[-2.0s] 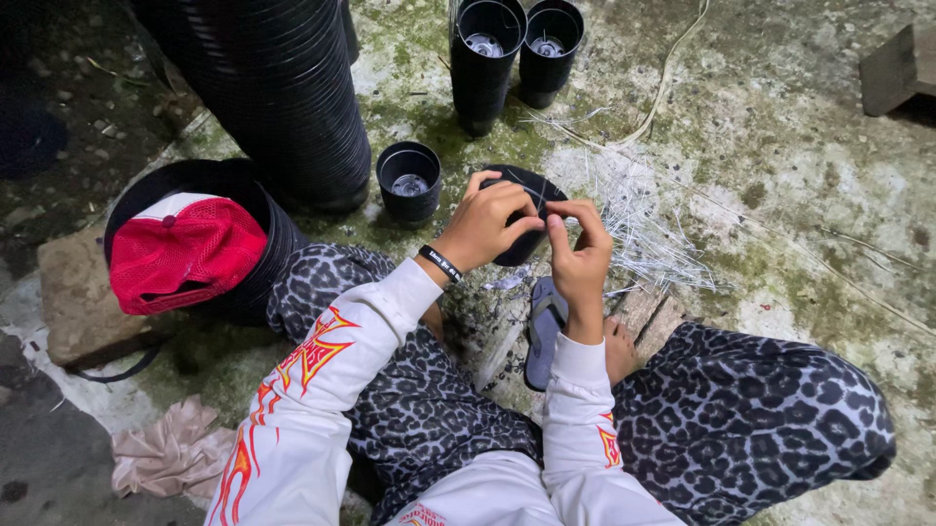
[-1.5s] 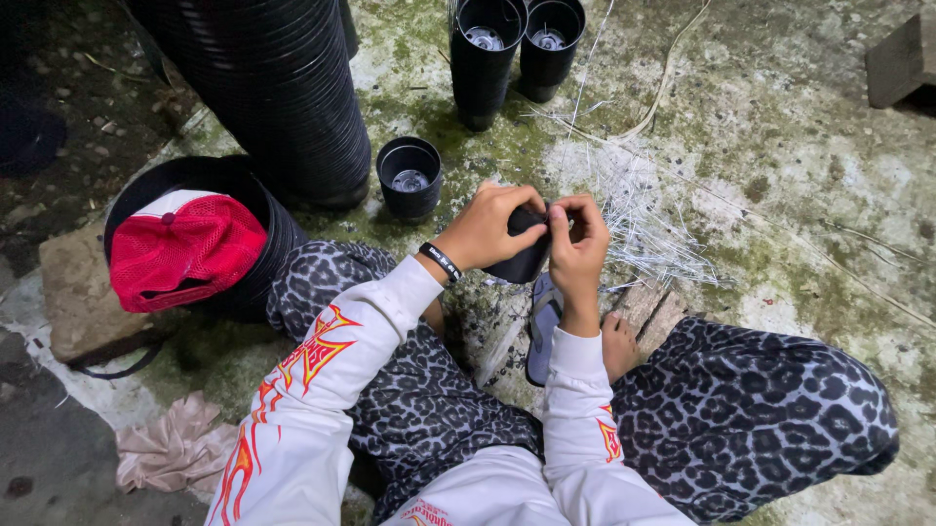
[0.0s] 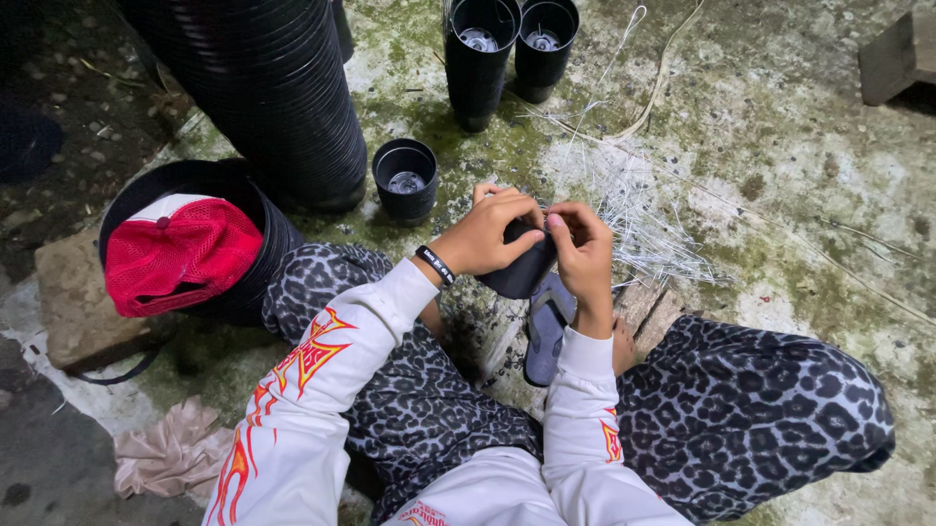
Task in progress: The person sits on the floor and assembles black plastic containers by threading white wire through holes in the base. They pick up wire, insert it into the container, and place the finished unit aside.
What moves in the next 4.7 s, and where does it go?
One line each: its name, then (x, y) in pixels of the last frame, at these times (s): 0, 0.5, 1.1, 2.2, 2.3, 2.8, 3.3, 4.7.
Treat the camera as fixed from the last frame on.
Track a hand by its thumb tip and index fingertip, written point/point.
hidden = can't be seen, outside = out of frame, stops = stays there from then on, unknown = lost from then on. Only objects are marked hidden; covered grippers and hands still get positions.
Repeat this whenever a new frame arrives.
small black plastic pot: (519, 256) (525, 253) (528, 238) (522, 240) (522, 243) (520, 248) (528, 237) (493, 306)
white wire hanger: (592, 99) (612, 93) (574, 83) (650, 107) (667, 106) (665, 102) (712, 132) (521, 98)
left hand: (539, 239)/(533, 228) (538, 235)/(534, 229) (532, 220)/(531, 217) (531, 236)/(532, 230) (531, 237)/(531, 231) (538, 240)/(537, 223) (548, 230)/(540, 224) (506, 308)/(517, 298)
right hand: (551, 219)/(549, 215) (549, 218)/(548, 221) (541, 223)/(546, 216) (545, 235)/(549, 213) (545, 235)/(547, 217) (551, 216)/(554, 220) (563, 217)/(565, 222) (511, 284)/(528, 287)

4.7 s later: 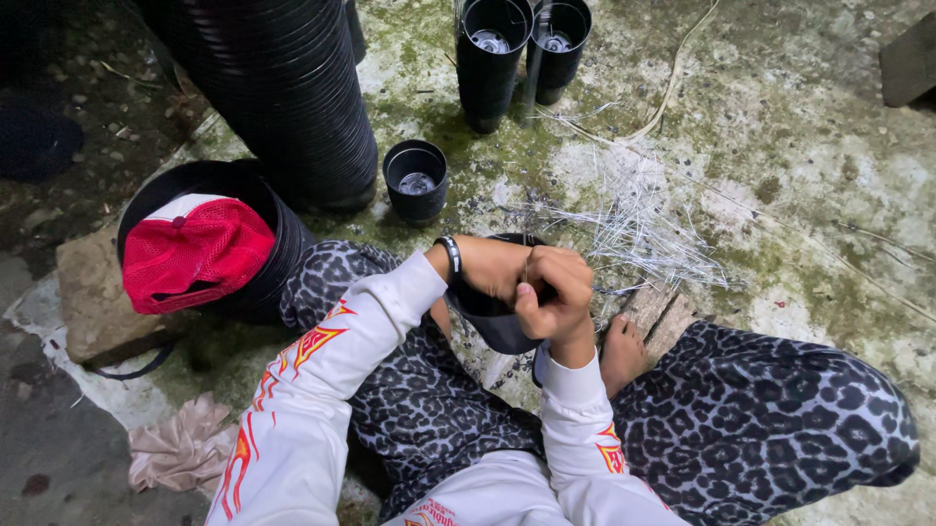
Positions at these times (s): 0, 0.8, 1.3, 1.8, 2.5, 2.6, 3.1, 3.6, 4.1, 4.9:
small black plastic pot: (502, 304) (551, 274) (553, 273) (566, 262) (541, 197) (543, 213) (508, 215) (456, 200) (419, 237) (559, 138)
white wire hanger: (532, 95) (631, 102) (616, 115) (724, 90) (533, 111) (521, 149) (511, 128) (463, 122) (440, 138) (565, 123)
left hand: (514, 307)/(525, 296) (549, 263)/(551, 253) (550, 261)/(553, 253) (520, 266)/(527, 233) (548, 251)/(549, 235) (544, 196)/(535, 176) (504, 71)/(515, 100) (455, 56)/(469, 82) (438, 47)/(444, 75) (572, 261)/(565, 228)
right hand: (520, 283)/(536, 286) (573, 234)/(580, 246) (571, 235)/(576, 248) (629, 236)/(627, 247) (557, 218)/(559, 213) (569, 229)/(565, 218) (528, 238)/(555, 217) (470, 254)/(478, 231) (428, 279)/(428, 276) (543, 204)/(546, 182)

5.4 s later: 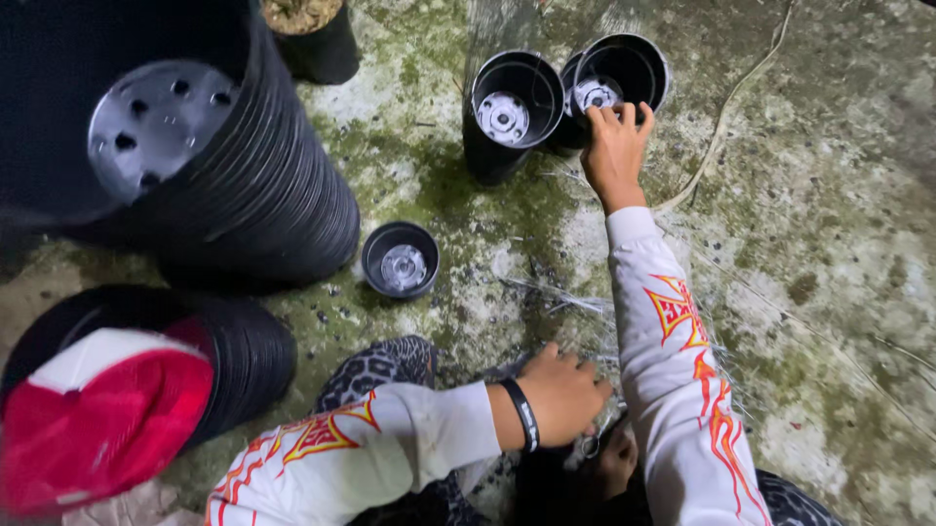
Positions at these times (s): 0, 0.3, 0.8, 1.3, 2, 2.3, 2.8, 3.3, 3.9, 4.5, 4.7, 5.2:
small black plastic pot: (617, 80) (598, 69) (597, 70) (617, 104) stops
white wire hanger: (573, 175) (573, 175) (573, 175) (573, 175) (573, 175) (573, 175) (625, 151) (704, 185) (703, 449) (620, 430) (611, 423) (564, 489)
left hand: (587, 435)/(597, 391) (588, 431)/(592, 393) (585, 420)/(588, 380) outside outside (660, 451)/(697, 433) (588, 305)/(604, 279) (597, 324)/(606, 275) (578, 257)/(585, 272) (576, 305)/(579, 290) (580, 298)/(581, 287) (552, 249)/(557, 251)
right hand: (596, 129)/(587, 115) (571, 119)/(575, 113) (567, 117)/(586, 100) (510, 303)/(522, 264) (551, 231)/(565, 213) (555, 177)/(566, 153) (555, 174)/(557, 150) (644, 169)/(654, 145) (601, 297)/(609, 263) (551, 313)/(534, 315) (556, 314)/(548, 305) (575, 330)/(563, 337)

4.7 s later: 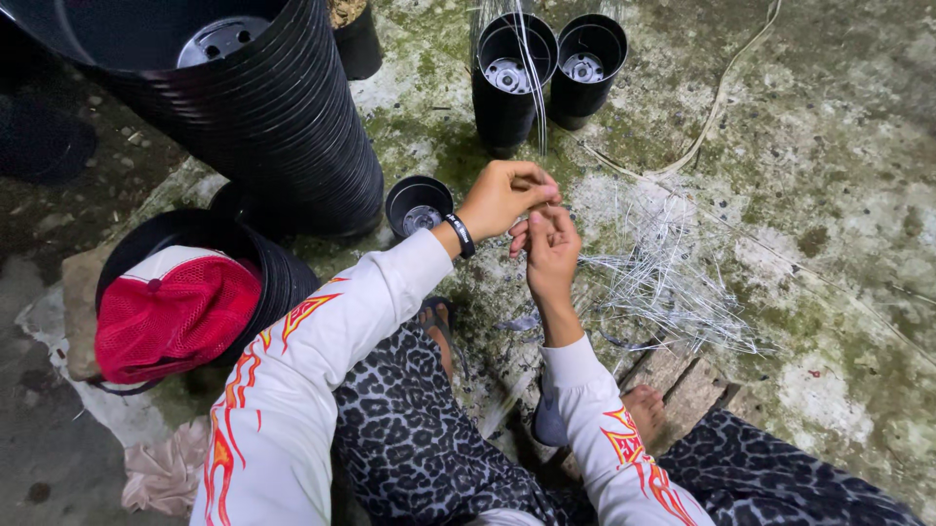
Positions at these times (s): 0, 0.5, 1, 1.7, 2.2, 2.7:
white wire hanger: (534, 85) (509, 117) (479, 137) (460, 138) (452, 148) (443, 133)
left hand: (555, 191)/(556, 187) (532, 156)/(537, 161) (490, 109)/(494, 112) (459, 71)/(462, 74) (422, 63)/(427, 67) (430, 70)/(440, 72)
right hand: (538, 214)/(532, 210) (552, 217)/(543, 226) (537, 225)/(531, 236) (534, 236)/(530, 252) (517, 261)/(525, 268) (524, 253)/(520, 253)

